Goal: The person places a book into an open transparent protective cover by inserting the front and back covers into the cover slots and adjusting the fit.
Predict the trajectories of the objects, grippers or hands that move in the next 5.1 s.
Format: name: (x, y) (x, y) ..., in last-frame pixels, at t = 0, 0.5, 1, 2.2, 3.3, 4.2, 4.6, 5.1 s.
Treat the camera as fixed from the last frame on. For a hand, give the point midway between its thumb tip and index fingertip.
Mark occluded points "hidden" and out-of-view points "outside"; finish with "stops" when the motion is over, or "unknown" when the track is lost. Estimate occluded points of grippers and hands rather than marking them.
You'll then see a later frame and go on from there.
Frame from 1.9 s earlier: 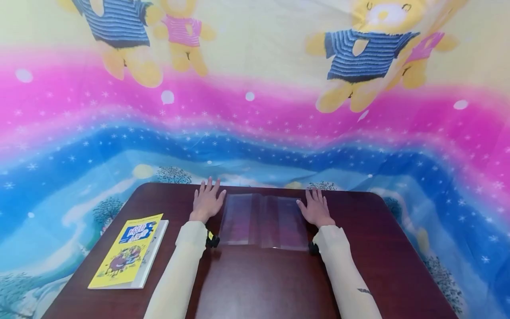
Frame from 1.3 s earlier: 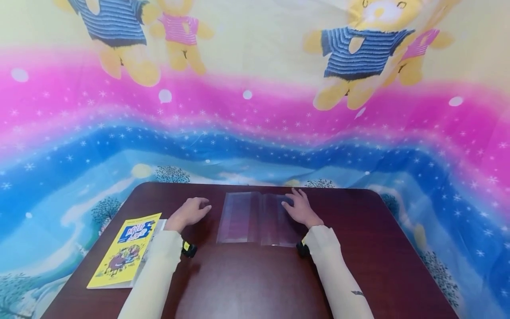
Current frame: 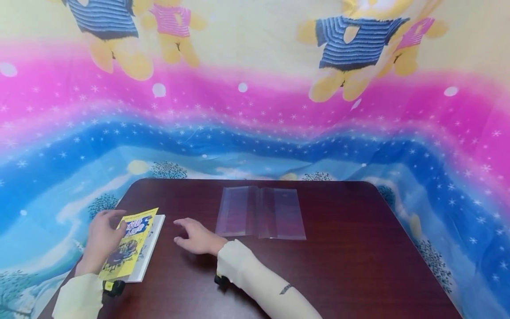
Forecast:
left hand: (126, 218) (103, 235) (109, 244) (115, 242) (115, 242) (120, 244) (119, 244) (121, 236)
right hand: (176, 230) (162, 247) (155, 249) (152, 251) (154, 249) (150, 249) (152, 248) (156, 230)

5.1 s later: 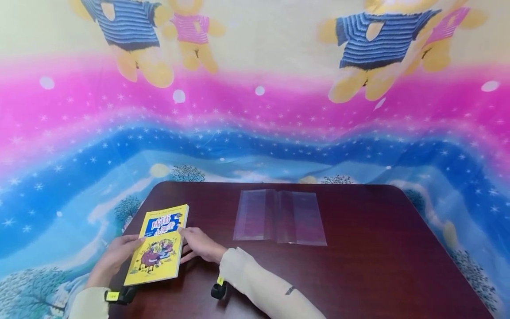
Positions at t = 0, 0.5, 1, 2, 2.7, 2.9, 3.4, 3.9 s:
yellow paperback book: (159, 245) (174, 236) (196, 228) (231, 215) (254, 211) (260, 210) (271, 209) (283, 209)
left hand: (143, 237) (158, 229) (177, 223) (214, 208) (236, 205) (242, 203) (254, 202) (264, 203)
right hand: (176, 232) (193, 229) (212, 222) (249, 210) (272, 205) (278, 205) (289, 206) (301, 206)

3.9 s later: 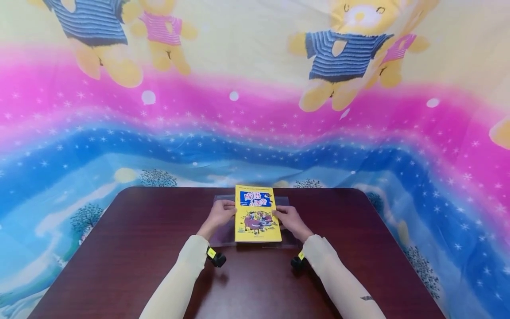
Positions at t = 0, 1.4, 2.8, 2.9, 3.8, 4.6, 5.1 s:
yellow paperback book: (257, 213) (273, 214) stops
left hand: (238, 207) (255, 211) (256, 217) (257, 217) (260, 220) (257, 216) (235, 210)
right hand: (274, 209) (292, 211) (290, 217) (290, 217) (290, 217) (293, 215) (288, 213)

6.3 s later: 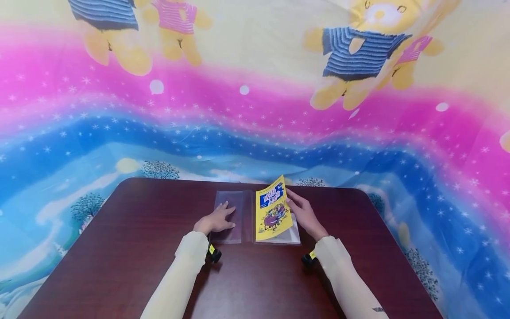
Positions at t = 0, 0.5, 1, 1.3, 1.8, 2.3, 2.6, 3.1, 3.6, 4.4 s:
right hand: (289, 193) (275, 193) (262, 199) (260, 203) (260, 206) (261, 206) (259, 207) (257, 208) (255, 209) (253, 211)

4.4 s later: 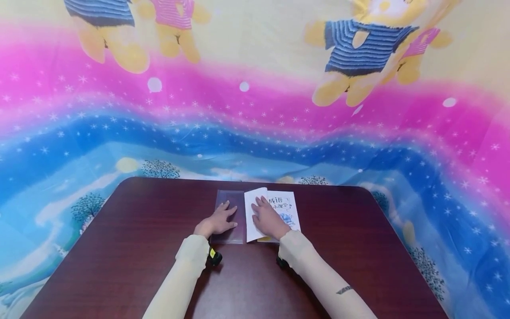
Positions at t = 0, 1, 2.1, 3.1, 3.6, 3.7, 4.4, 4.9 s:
yellow paperback book: (273, 215) (271, 215) (267, 214) (264, 214) (263, 214) stops

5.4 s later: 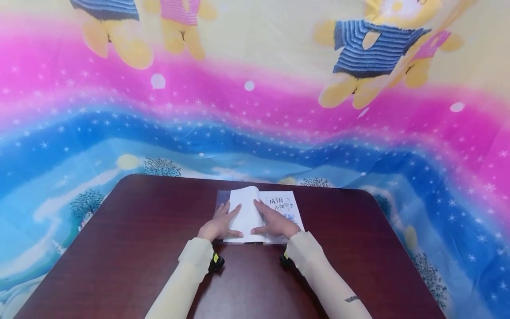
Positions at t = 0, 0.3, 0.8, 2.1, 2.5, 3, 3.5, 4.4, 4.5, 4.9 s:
right hand: (255, 215) (253, 216) (252, 218) (255, 217) (254, 217) (253, 217) (252, 218) (260, 213) (271, 210) (290, 219)

